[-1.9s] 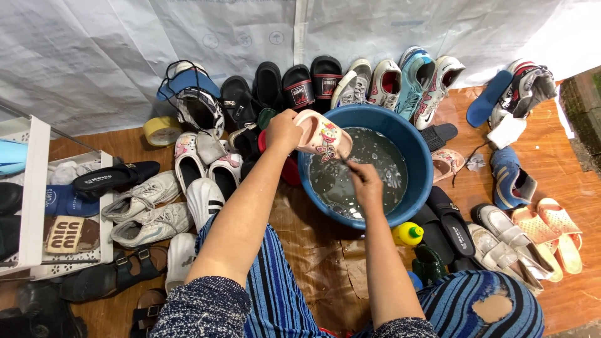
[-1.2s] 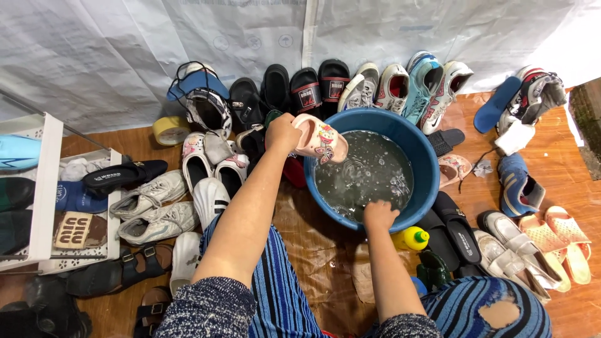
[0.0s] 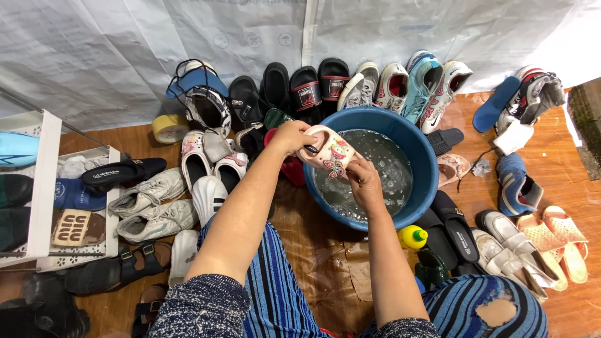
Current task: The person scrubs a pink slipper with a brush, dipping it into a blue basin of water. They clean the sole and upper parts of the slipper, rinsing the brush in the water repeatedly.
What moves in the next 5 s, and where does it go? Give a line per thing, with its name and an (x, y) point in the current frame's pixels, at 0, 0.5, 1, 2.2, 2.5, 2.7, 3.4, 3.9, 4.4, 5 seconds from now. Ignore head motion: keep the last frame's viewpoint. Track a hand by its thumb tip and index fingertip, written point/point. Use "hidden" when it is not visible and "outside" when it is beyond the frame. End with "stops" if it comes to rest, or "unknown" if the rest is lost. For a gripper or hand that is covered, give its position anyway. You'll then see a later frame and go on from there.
pink slipper with cartoon charms: (332, 152) (336, 151) (335, 151) (319, 138) (320, 142) (318, 139) (328, 140) (328, 135) stops
black toothbrush: (331, 160) (353, 162) (340, 157) (376, 186) (364, 200) (363, 169) (352, 165) (362, 165) stops
left hand: (315, 140)/(310, 131) (319, 137)/(316, 128) (318, 138)/(318, 127) (301, 130)/(299, 120) (301, 131)/(300, 122) (301, 130)/(297, 122) (303, 131)/(301, 122) (302, 129)/(300, 119) (302, 128)/(301, 117) (302, 125)/(301, 114)
right hand: (348, 173)/(341, 168) (360, 172)/(356, 161) (354, 173)/(347, 165) (379, 196)/(377, 189) (368, 204)/(372, 206) (375, 187)/(369, 177) (355, 180)/(355, 167) (365, 183)/(367, 171) (371, 184)/(372, 172) (371, 183)/(372, 170)

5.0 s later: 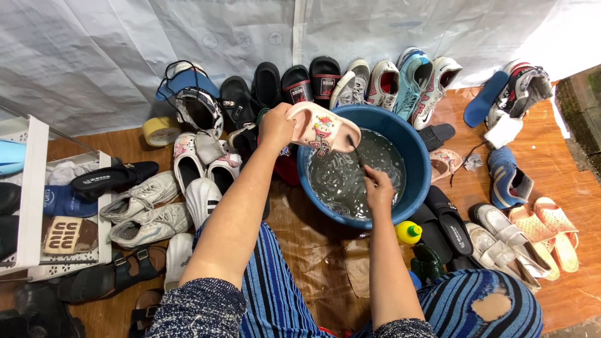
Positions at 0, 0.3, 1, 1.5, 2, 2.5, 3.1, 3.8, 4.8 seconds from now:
pink slipper with cartoon charms: (321, 129) (329, 138) (332, 153) (370, 146) (360, 154) (360, 156) (354, 146) (327, 137) (319, 127)
black toothbrush: (360, 159) (335, 162) (353, 164) hidden hidden hidden (369, 165) (363, 161) (360, 165)
left hand: (295, 123)/(294, 111) (304, 127)/(310, 117) (314, 134)/(302, 127) (331, 180)/(334, 173) (331, 191)/(329, 196) (333, 193)/(333, 198) (335, 130)/(316, 123) (304, 129)/(297, 125) (291, 120)/(287, 115)
right hand: (365, 179)/(366, 166) (341, 176)/(337, 164) (357, 176)/(356, 165) (386, 177)/(387, 169) (373, 184)/(376, 173) (375, 186)/(378, 175) (371, 175)/(373, 163) (371, 180)/(371, 169) (365, 184)/(366, 175)

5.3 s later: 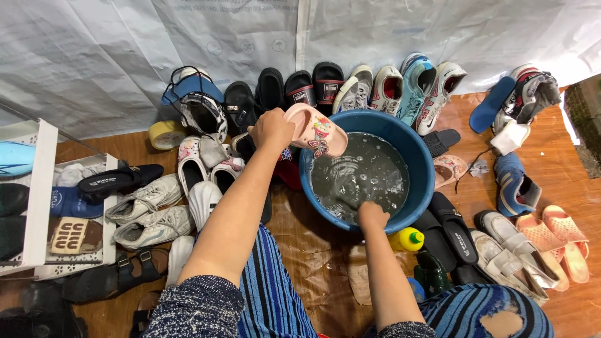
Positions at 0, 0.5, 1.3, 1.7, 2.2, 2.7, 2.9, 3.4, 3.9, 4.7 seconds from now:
pink slipper with cartoon charms: (316, 131) (329, 138) (322, 131) (324, 131) (320, 133) (323, 155) (318, 146) (320, 132) (319, 130) (323, 133)
black toothbrush: (355, 206) (340, 162) (360, 165) (353, 163) (356, 165) (355, 164) (361, 165) (345, 165) stops
left hand: (289, 124)/(283, 118) (304, 129)/(303, 122) (294, 126)/(288, 120) (294, 126)/(289, 121) (290, 126)/(283, 122) (299, 141)/(293, 136) (292, 136)/(288, 130) (292, 124)/(287, 119) (291, 123)/(286, 119) (296, 127)/(291, 123)
right hand: (365, 210)/(365, 211) (344, 171)/(340, 160) (360, 186)/(363, 177) (352, 184)/(355, 174) (360, 187)/(360, 177) (356, 173)/(357, 168) (369, 181)/(370, 174) (349, 182)/(350, 175) (348, 185)/(347, 177) (342, 184)/(343, 175)

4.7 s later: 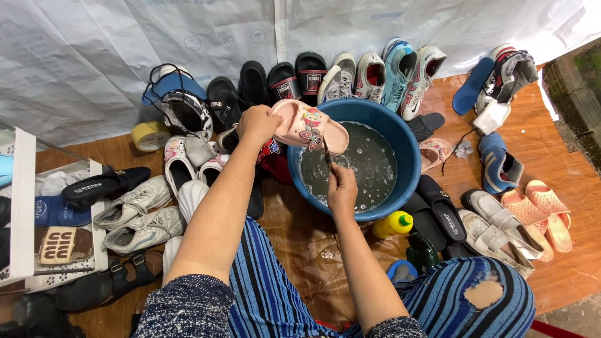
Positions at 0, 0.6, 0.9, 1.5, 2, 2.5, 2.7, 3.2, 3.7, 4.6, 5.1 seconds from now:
pink slipper with cartoon charms: (308, 126) (306, 124) (304, 116) (308, 125) (308, 130) (313, 140) (308, 144) (306, 147) (299, 147) (287, 149) (287, 148)
black toothbrush: (328, 157) (345, 157) (332, 158) (335, 156) (352, 146) (343, 158) (345, 184) (333, 150) (325, 152) (315, 164) (345, 182)
left hand: (279, 121)/(275, 117) (279, 119)/(275, 115) (278, 110)/(275, 105) (283, 116)/(279, 111) (287, 120)/(285, 116) (299, 131)/(296, 123) (299, 135)/(297, 126) (300, 136)/(296, 129) (291, 136)/(287, 128) (273, 139)/(272, 126) (273, 138)/(268, 126)
right hand: (331, 175)/(331, 166) (346, 176)/(347, 169) (335, 178)/(336, 171) (339, 177)/(339, 168) (350, 169)/(356, 153) (348, 181)/(346, 165) (353, 188)/(356, 188) (341, 171)/(337, 152) (330, 176)/(328, 158) (321, 181)/(320, 170) (351, 191)/(348, 188)

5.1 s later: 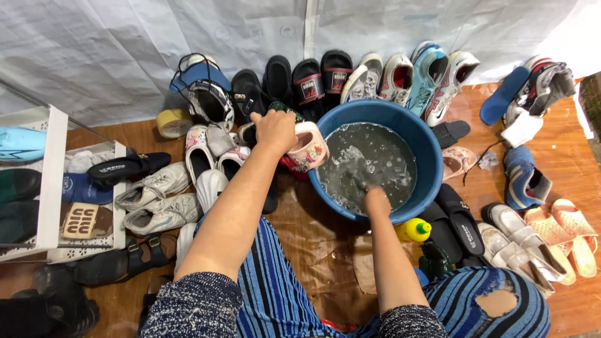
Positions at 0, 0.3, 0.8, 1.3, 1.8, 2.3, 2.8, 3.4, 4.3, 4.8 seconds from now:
black toothbrush: (361, 185) (331, 154) (327, 154) (323, 148) (336, 161) (358, 178) (333, 156) (328, 155) (324, 161) (356, 196)
left hand: (293, 136)/(290, 123) (293, 137)/(289, 125) (291, 137)/(288, 128) (285, 137)/(287, 128) (278, 135)/(285, 131) (284, 138)/(282, 131) (293, 139)/(285, 136) stops
right hand: (366, 195)/(363, 191) (337, 177)/(336, 161) (331, 175)/(330, 161) (329, 172)/(326, 158) (340, 177)/(339, 168) (365, 193)/(363, 190) (337, 178)/(336, 162) (334, 177)/(332, 162) (330, 181)/(327, 168) (365, 201)/(361, 203)

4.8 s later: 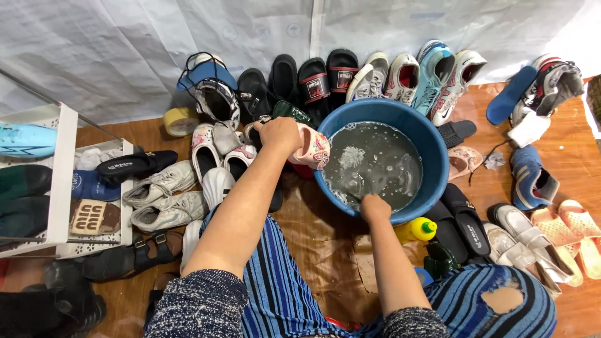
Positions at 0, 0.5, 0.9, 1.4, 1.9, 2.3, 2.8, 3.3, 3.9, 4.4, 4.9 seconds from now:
black toothbrush: (360, 197) (336, 147) (330, 163) (375, 187) (341, 150) (334, 163) (343, 171) (341, 160) (344, 166) (340, 161) (335, 159)
left hand: (300, 142)/(289, 135) (303, 142)/(297, 136) (305, 133)/(297, 137) (298, 145)/(293, 136) (301, 141)/(299, 129) (299, 134)/(292, 134) (295, 135)/(292, 137) (291, 141)/(291, 138) (287, 143)/(289, 138) (286, 146)/(288, 138) (285, 138)/(289, 137)
right hand: (369, 202)/(365, 204) (348, 171)/(342, 153) (348, 183)/(338, 169) (378, 194)/(377, 193) (352, 170)/(347, 155) (347, 185)/(342, 170) (350, 188)/(348, 176) (347, 181)/(344, 168) (349, 183)/(346, 172) (348, 186)/(345, 172) (343, 180)/(339, 167)

